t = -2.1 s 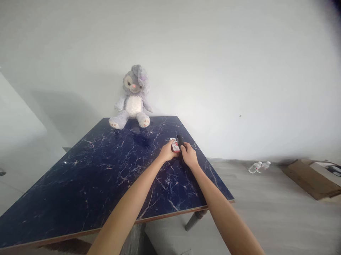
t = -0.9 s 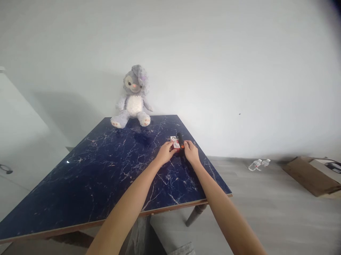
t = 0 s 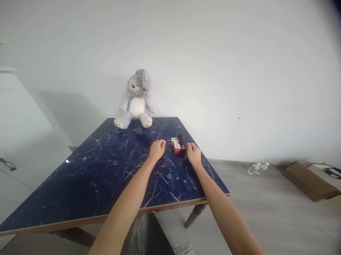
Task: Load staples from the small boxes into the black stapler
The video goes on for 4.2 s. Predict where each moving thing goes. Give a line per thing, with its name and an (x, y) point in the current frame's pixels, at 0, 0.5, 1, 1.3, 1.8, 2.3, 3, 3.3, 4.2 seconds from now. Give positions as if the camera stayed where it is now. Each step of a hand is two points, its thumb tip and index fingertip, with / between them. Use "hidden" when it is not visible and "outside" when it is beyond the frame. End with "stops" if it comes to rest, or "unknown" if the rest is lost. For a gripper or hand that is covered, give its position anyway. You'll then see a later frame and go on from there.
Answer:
left hand: (165, 142)/(167, 143) (170, 145)/(171, 144) (168, 147)/(168, 141) (146, 146)/(146, 140) (145, 146)/(145, 143) (146, 151)/(147, 147) (145, 152)/(146, 147) (145, 152)/(147, 148) (133, 148)/(136, 142)
right hand: (190, 143)/(188, 150) (190, 142)/(187, 147) (185, 144)/(186, 140) (188, 143)/(189, 140) (157, 145)/(156, 146) (150, 151)/(148, 150) (148, 153)/(145, 151) (149, 152)/(145, 151) (152, 148)/(150, 143)

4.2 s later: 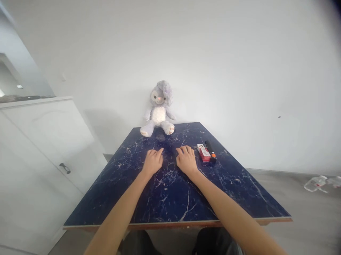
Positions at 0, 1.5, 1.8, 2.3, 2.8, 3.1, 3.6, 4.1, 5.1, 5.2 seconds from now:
black stapler with orange button: (211, 152) (143, 160) (143, 160) (144, 160) (144, 159) (144, 160) (143, 160) (148, 160) (153, 160) (153, 159)
red and white staple box: (205, 152) (136, 161) (137, 162) (131, 158) hidden hidden hidden hidden hidden hidden
small white box with black picture: (201, 147) (141, 154) stops
left hand: (160, 156)/(162, 150) (136, 155)/(134, 163) (140, 159)/(134, 165) (133, 157)/(129, 161) (141, 161)/(137, 166) (140, 161)/(137, 164) (138, 160)/(135, 161) (140, 157)/(142, 157) unknown
right hand: (179, 156)/(177, 150) (149, 150)/(150, 150) (148, 152)/(149, 151) (146, 154)/(148, 151) (146, 154)/(148, 150) (146, 154)/(148, 150) (146, 154)/(151, 148) (151, 159)/(156, 160) (166, 162)/(162, 162) (167, 161)/(163, 162)

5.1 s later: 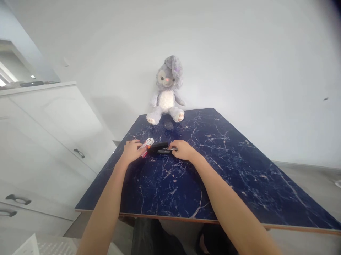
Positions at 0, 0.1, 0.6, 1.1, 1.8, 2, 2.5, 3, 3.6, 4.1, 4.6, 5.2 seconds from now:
red and white staple box: (145, 145) (145, 145) (152, 142) (157, 143) (156, 140) (152, 138) (158, 140) (158, 141) (158, 140) (155, 138) hidden hidden
right hand: (175, 151)/(170, 150) (176, 150)/(171, 150) (167, 139)/(164, 138) (162, 142)/(162, 139) (168, 136)/(167, 140) (170, 135)/(170, 134) (170, 135)/(169, 133) (165, 138)/(168, 137) (169, 136)/(166, 136) (162, 143)/(160, 136) (174, 138)/(181, 140) (161, 147)/(165, 134)

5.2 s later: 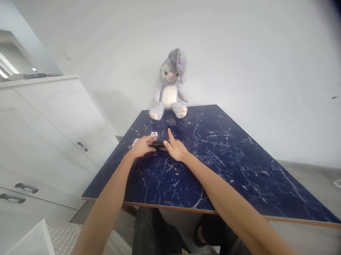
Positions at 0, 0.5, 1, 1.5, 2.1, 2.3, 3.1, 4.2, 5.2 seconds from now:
black stapler with orange button: (159, 146) (164, 146) (168, 147) (169, 147) (162, 141) (160, 143) (163, 143) (151, 133) (150, 137)
red and white staple box: hidden hidden hidden hidden (147, 146) (148, 145) (157, 134) (167, 153) (161, 145)
red and white staple box: (142, 149) (142, 149) (142, 149) (142, 149) (142, 149) (142, 149) hidden (154, 142) (153, 145)
left hand: (156, 150)/(157, 137) (160, 151)/(161, 140) (166, 153)/(166, 141) (165, 155)/(166, 143) (149, 137)/(147, 135) (149, 146)/(141, 141) (160, 139)/(154, 125) (154, 143)/(158, 138) (146, 135)/(147, 131)
right hand: (164, 141)/(168, 129) (190, 127)/(182, 125) (181, 128)/(177, 121) (184, 128)/(177, 123) (161, 144)/(167, 133) (157, 155)/(161, 135) (166, 138)/(169, 129) (169, 157)/(166, 152) (162, 150)/(163, 144)

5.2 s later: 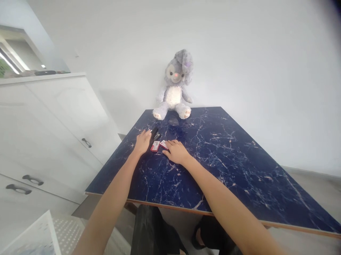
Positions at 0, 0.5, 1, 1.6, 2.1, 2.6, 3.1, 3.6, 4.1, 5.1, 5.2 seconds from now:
black stapler with orange button: (153, 136) (158, 132) (158, 132) (158, 132) (158, 132) (154, 131) (152, 131) (170, 140) (178, 147) stops
red and white staple box: (140, 140) (140, 140) (140, 140) (140, 140) (140, 140) (140, 140) (150, 140) (161, 141) (173, 141) stops
red and white staple box: (164, 145) (167, 142) (167, 142) (167, 142) (167, 142) (167, 142) (167, 142) (177, 153) (185, 161) stops
red and white staple box: (155, 146) (155, 146) (155, 146) (155, 146) (155, 146) (155, 146) (155, 146) (165, 154) (171, 159) stops
small white box with black picture: (154, 133) (154, 133) (154, 133) (154, 133) (154, 133) (163, 133) (171, 133) (178, 133) (188, 139) (191, 142) (191, 142)
left hand: (149, 134)/(150, 131) (154, 135)/(160, 132) (194, 150)/(195, 145) (192, 148)/(195, 144) (189, 147)/(193, 142) (159, 133)/(162, 130) (157, 136)/(154, 130) (169, 144)/(174, 136) (169, 135)/(175, 138) (167, 136)/(171, 138) (167, 136)/(171, 138)
right hand: (164, 149)/(166, 143) (178, 137)/(178, 135) (197, 140)/(197, 138) (195, 147)/(194, 140) (188, 153)/(192, 141) (189, 149)/(192, 141) (190, 149)/(192, 142) (191, 148)/(191, 140) (192, 146)/(187, 140) (201, 145)/(197, 145) (197, 147)/(194, 147)

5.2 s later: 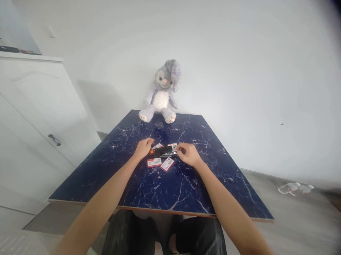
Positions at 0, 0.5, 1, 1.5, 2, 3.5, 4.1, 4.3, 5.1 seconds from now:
red and white staple box: (154, 163) (154, 163) (154, 163) (152, 164) (154, 165) (157, 140) (157, 141) (158, 141) (160, 143)
left hand: (152, 139)/(155, 142) (155, 143)/(158, 144) (156, 146)/(160, 145) (154, 144)/(158, 143) (153, 145)/(157, 142) (152, 138)/(152, 136) (152, 138)/(153, 136) (153, 138)/(154, 136) (156, 139)/(156, 138)
right hand: (179, 152)/(176, 152) (162, 159)/(159, 160) (164, 159)/(161, 159) (157, 169)/(154, 166) (157, 170)/(153, 165) (168, 148)/(165, 143) (170, 148)/(167, 144) (170, 147)/(169, 146) (172, 146)/(171, 148)

